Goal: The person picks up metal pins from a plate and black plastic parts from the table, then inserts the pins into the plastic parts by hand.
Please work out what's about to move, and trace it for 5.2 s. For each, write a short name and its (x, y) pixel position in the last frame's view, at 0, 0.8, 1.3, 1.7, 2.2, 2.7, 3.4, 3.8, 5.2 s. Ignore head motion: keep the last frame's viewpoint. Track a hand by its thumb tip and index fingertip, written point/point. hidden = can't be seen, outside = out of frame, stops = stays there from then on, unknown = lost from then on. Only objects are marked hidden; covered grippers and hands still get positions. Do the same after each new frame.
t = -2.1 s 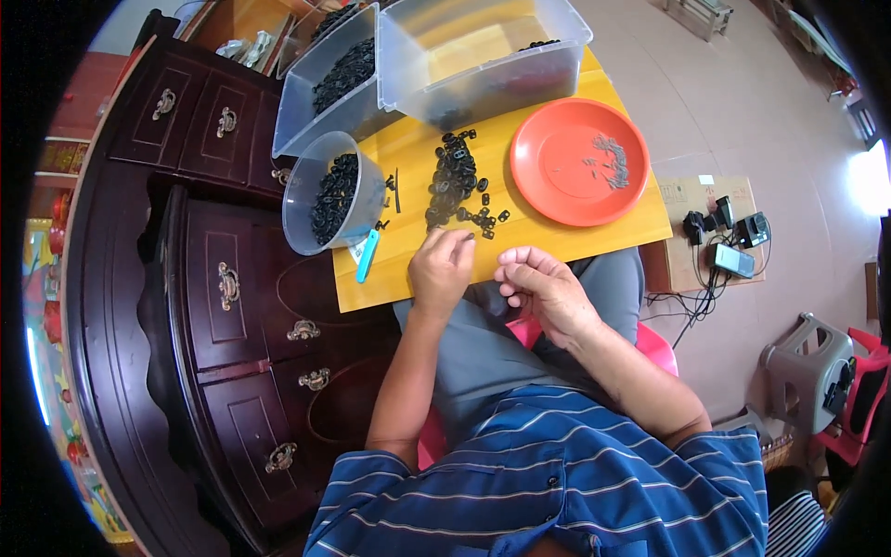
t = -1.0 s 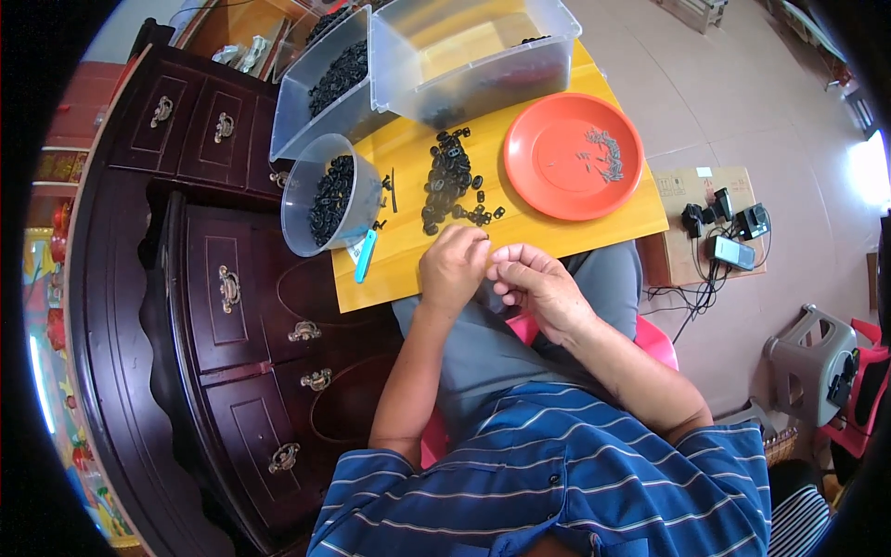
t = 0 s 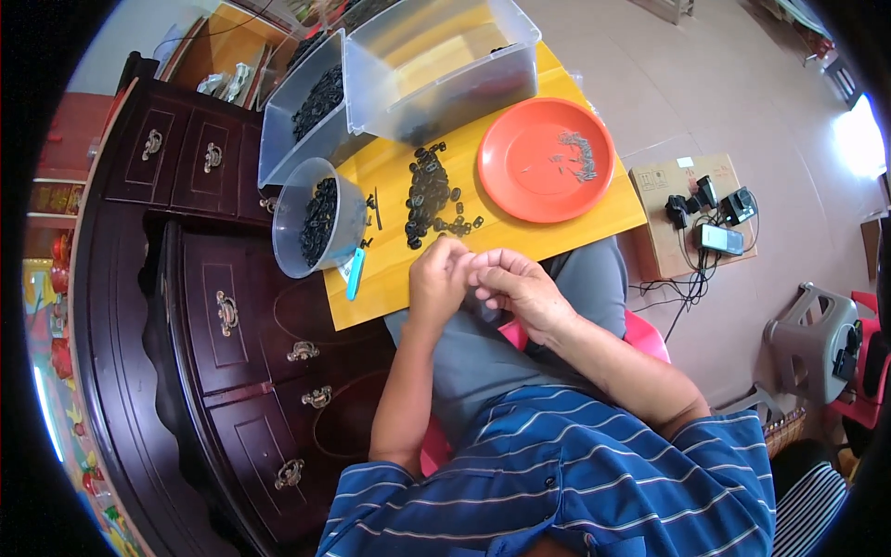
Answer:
left hand: (468, 257)/(461, 254) (495, 201)/(492, 190) (525, 168)/(519, 165) (517, 175)/(512, 169) (467, 255)/(468, 251) (462, 292)/(460, 278) (476, 300)/(476, 294) (489, 320)/(492, 316) (482, 320)/(484, 318)
right hand: (483, 270)/(476, 267) (490, 257)/(487, 265) (474, 276)/(471, 278) (479, 275)/(475, 272) (483, 262)/(477, 269) (476, 283)/(477, 295) (485, 282)/(488, 289) (470, 256)/(476, 252) (469, 209)/(464, 206)

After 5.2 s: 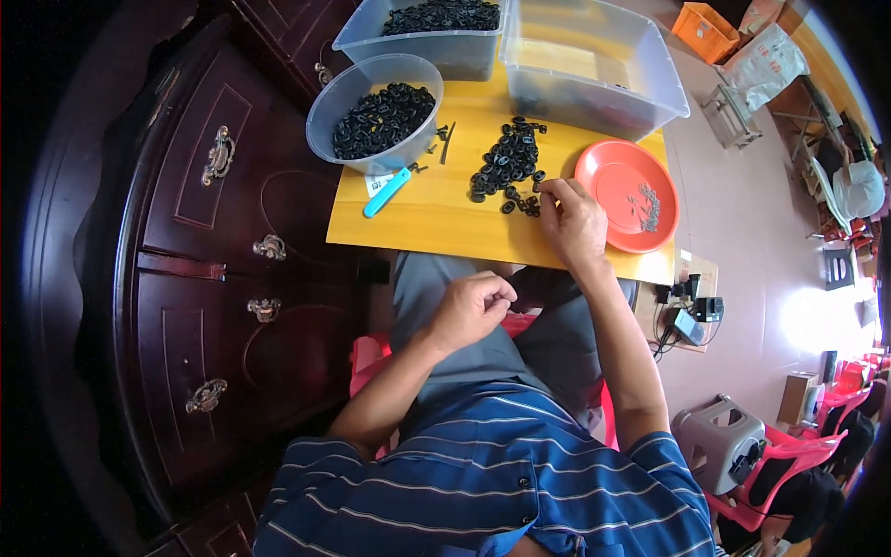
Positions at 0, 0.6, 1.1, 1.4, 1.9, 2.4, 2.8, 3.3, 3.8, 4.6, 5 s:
small black plastic buckle frame: (537, 188) (526, 249) (521, 259) (519, 260) (519, 259) (523, 255) (548, 239) (550, 237) stops
oval black plastic cap: (508, 207) (508, 207) (508, 207) (508, 207) (508, 207) (508, 207) (508, 207) (505, 204) (524, 232) (534, 242) (536, 244)
thin metal pin: hidden (493, 265) (510, 259) (515, 260) (513, 260) (519, 257) (543, 238) (545, 234) (544, 236) hidden hidden
left hand: (506, 301)/(509, 300) (482, 274)/(486, 268) (504, 262)/(508, 242) (508, 262)/(512, 243) (509, 262)/(513, 244) (514, 258)/(519, 237) (503, 223)/(505, 205) (505, 209)/(504, 200) (518, 229)/(527, 220) (531, 253)/(534, 233) (538, 250)/(534, 244)
right hand: (550, 197)/(548, 191) (531, 254)/(529, 244) (527, 264)/(524, 255) (526, 266)/(523, 256) (526, 264)/(524, 257) (528, 262)/(526, 254) (553, 242)/(552, 235) (555, 241)/(555, 233) (554, 242)/(554, 235) (561, 239)/(558, 232) (561, 239)/(558, 233)

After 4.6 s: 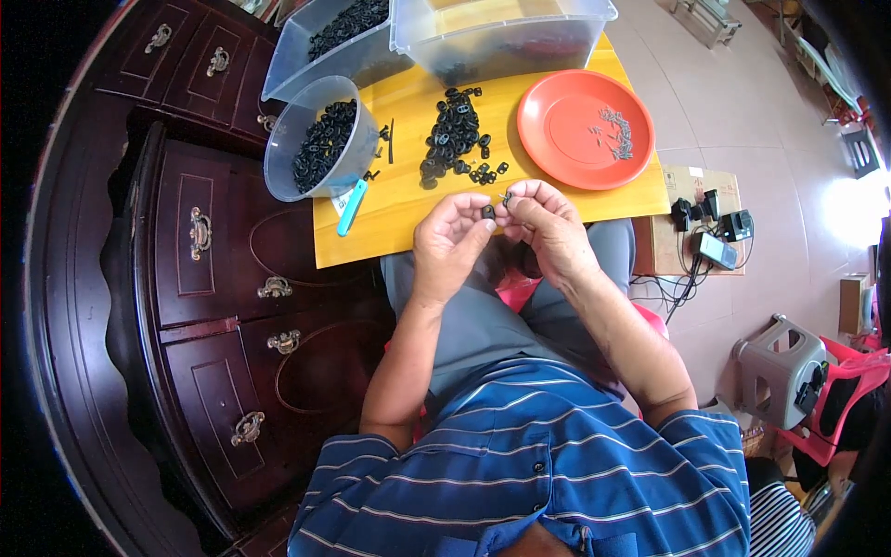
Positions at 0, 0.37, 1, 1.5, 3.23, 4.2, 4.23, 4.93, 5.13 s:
left hand: (489, 224)/(486, 203) (495, 219)/(489, 213) (495, 224)/(493, 207) (488, 223)/(480, 198) (471, 213)/(472, 198) (474, 216)/(472, 196) (475, 217)/(473, 197) (476, 211)/(468, 191) (474, 211)/(467, 190)

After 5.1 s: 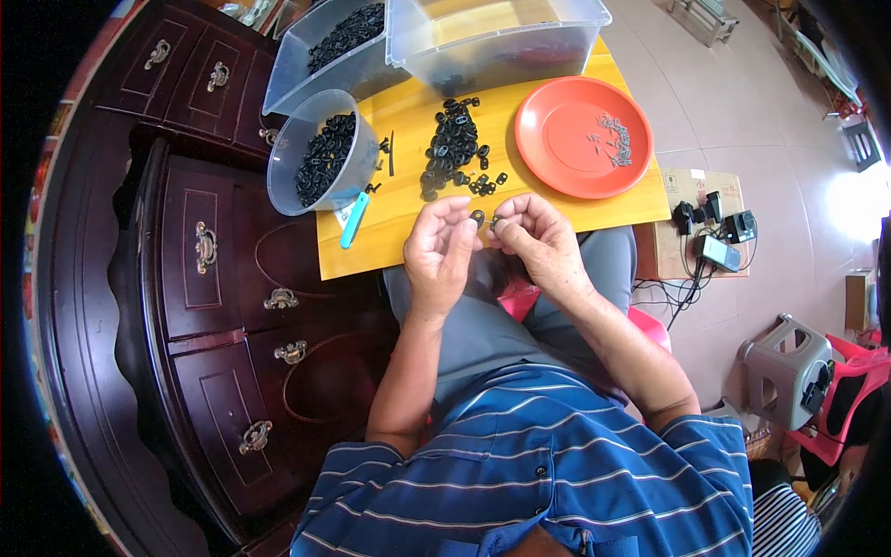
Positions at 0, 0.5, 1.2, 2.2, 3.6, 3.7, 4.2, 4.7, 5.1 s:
oval black plastic cap: (477, 217) (480, 217) (486, 220) (491, 219) (493, 217) (494, 216) (494, 221) (447, 208) hidden
left hand: (472, 223)/(465, 202) (475, 221)/(470, 199) (480, 222)/(482, 211) (496, 233)/(494, 205) (495, 224)/(497, 203) (497, 224)/(498, 202) (498, 231)/(498, 208) (447, 213)/(448, 202) (393, 187)/(401, 182)
right hand: (501, 223)/(500, 217) (503, 224)/(502, 218) (499, 221)/(492, 218) (506, 211)/(497, 222) (508, 210)/(498, 220) (508, 209)/(499, 216) (509, 210)/(498, 218) (491, 228)/(485, 225) (492, 231)/(485, 228)

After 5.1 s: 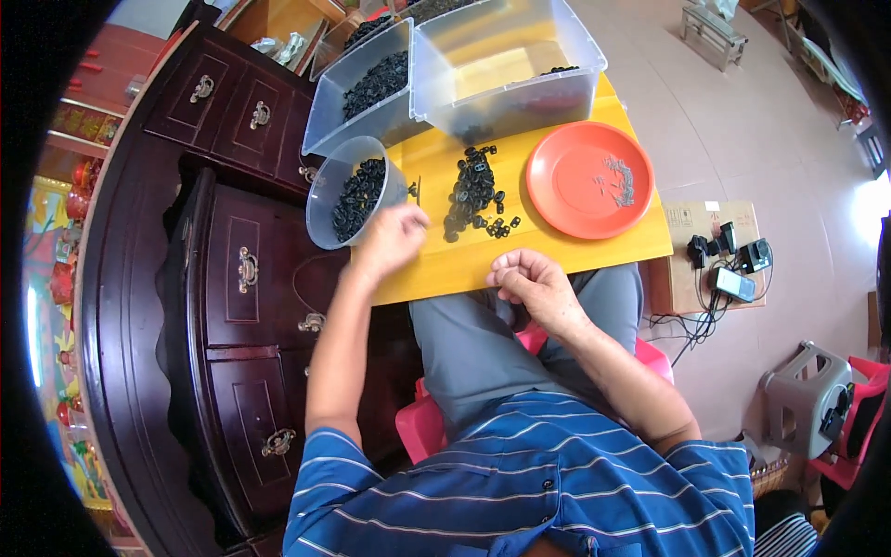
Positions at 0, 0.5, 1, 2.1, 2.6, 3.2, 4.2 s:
left hand: (416, 230)/(423, 225) (437, 205)/(438, 195) (486, 220)/(486, 210) (507, 225)/(506, 217) (510, 223)/(509, 219) (511, 227)/(510, 223) (496, 272)/(496, 264)
right hand: (500, 271)/(495, 268) (496, 276)/(489, 276) (493, 287)/(486, 283) (488, 287)/(482, 282) (489, 285)/(483, 280) (496, 277)/(489, 273) (507, 260)/(501, 271)

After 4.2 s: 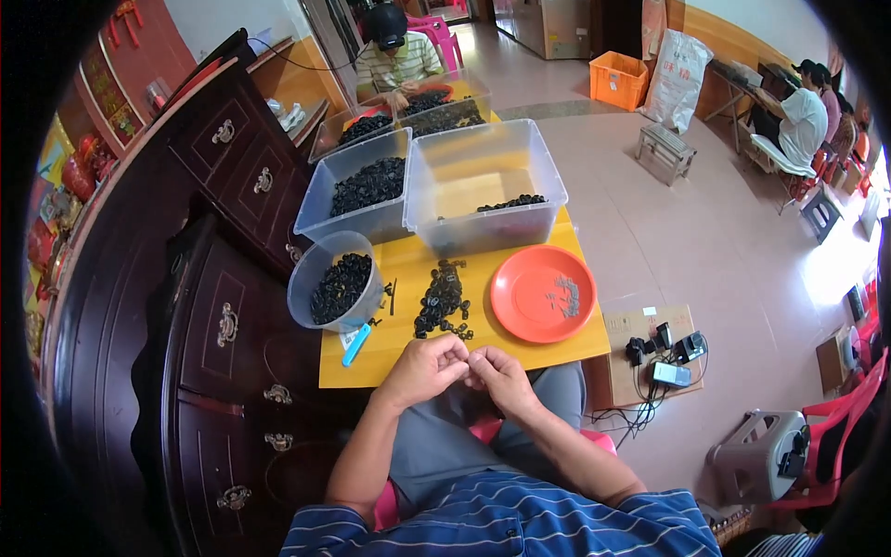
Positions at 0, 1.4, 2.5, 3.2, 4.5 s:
left hand: (464, 365)/(464, 359) (458, 359)/(457, 358) (465, 358)/(466, 359) (460, 358)/(460, 357) (464, 306)/(460, 301)
right hand: (473, 356)/(466, 366) (468, 359)/(464, 364) (480, 358)/(476, 352) (476, 358)/(473, 351) (484, 348)/(481, 343)

